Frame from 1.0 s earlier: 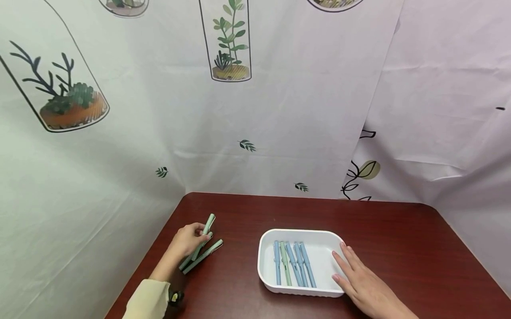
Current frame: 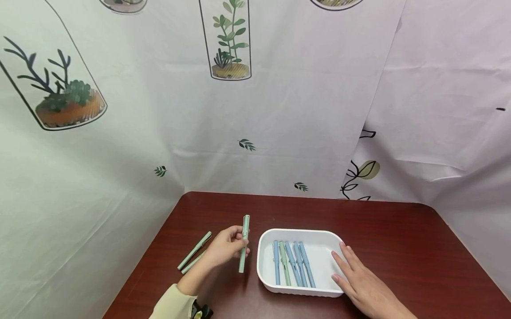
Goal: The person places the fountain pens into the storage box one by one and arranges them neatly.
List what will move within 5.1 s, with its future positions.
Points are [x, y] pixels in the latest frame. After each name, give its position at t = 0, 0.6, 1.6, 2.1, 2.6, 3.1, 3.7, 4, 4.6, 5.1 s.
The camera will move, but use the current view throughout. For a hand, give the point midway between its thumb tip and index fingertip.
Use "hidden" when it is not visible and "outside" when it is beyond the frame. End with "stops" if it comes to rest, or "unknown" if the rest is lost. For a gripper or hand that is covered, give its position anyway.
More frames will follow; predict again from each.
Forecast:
light green fountain pen: [244, 244] [271, 247] [305, 251] [314, 260] [321, 263] [326, 265] stops
left hand: [244, 239] [271, 243] [304, 252] [314, 262] [320, 268] [325, 271] [321, 270] [308, 262] [265, 244] [229, 234]

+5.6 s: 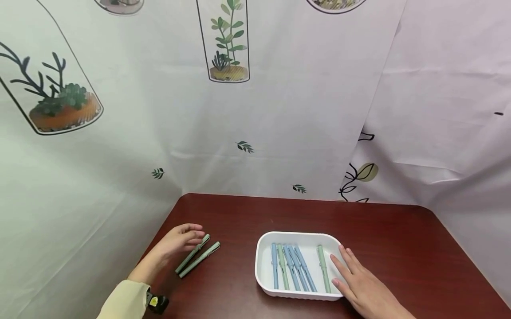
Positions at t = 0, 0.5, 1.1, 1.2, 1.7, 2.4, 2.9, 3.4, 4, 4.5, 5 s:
light green fountain pen: [193, 253] [193, 253] [193, 253] [193, 253] [193, 252] [195, 247] [205, 243] [218, 243] [236, 247] [248, 247] [264, 252]
left hand: [195, 233] [188, 242] [192, 246] [192, 246] [191, 250] [191, 249] [201, 239] [215, 238] [233, 242] [244, 243] [260, 246]

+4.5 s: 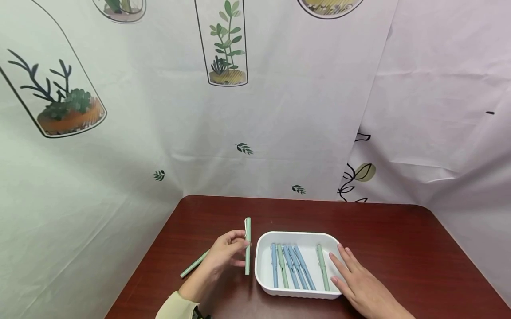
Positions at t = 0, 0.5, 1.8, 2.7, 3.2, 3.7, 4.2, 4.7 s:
light green fountain pen: [248, 245] [263, 250] [291, 252] [298, 255] [303, 257] [309, 260] [313, 262] [315, 264]
left hand: [244, 242] [260, 245] [289, 249] [297, 252] [302, 254] [309, 258] [312, 260] [313, 264]

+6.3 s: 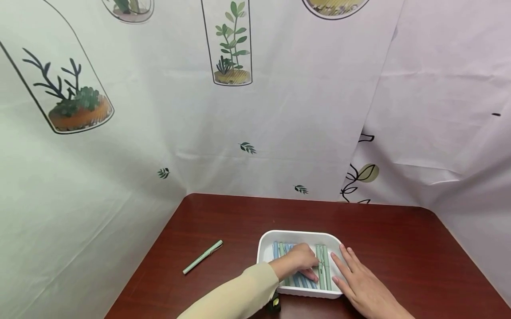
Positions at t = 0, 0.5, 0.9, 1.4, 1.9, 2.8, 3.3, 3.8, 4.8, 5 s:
left hand: [314, 270] [300, 257] [290, 252] [273, 245] [260, 242] [230, 237] [220, 236] [214, 237] [206, 245] [204, 246]

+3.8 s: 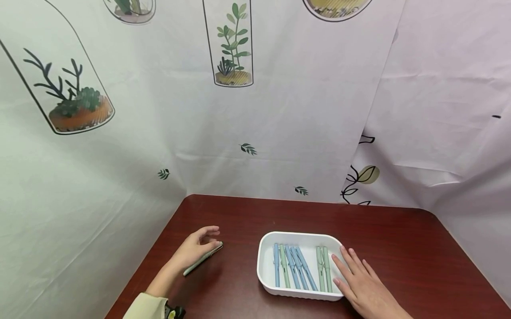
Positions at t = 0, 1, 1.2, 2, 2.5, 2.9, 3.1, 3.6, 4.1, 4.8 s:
light green fountain pen: [204, 260] [204, 260] [204, 260] [204, 260] [204, 257] [204, 260] [204, 259] [214, 251] [228, 245] [244, 242]
left hand: [214, 238] [206, 246] [204, 248] [203, 254] [203, 257] [202, 260] [201, 258] [210, 250] [225, 244] [240, 239]

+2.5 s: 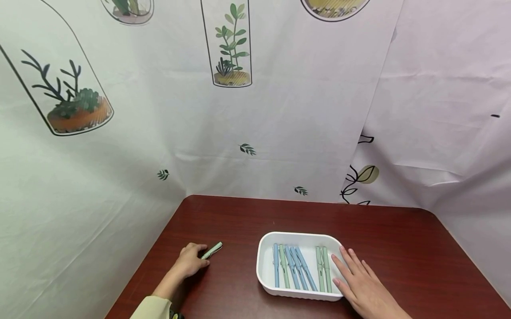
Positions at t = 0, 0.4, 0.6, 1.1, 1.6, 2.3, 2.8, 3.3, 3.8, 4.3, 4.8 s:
light green fountain pen: [204, 258] [204, 260] [204, 259] [214, 252] [228, 245] [243, 242] [250, 240] [258, 240] [266, 241] [273, 243] [281, 245]
left hand: [203, 258] [202, 261] [201, 258] [210, 250] [224, 244] [239, 240] [247, 238] [255, 238] [264, 240] [270, 241] [279, 244]

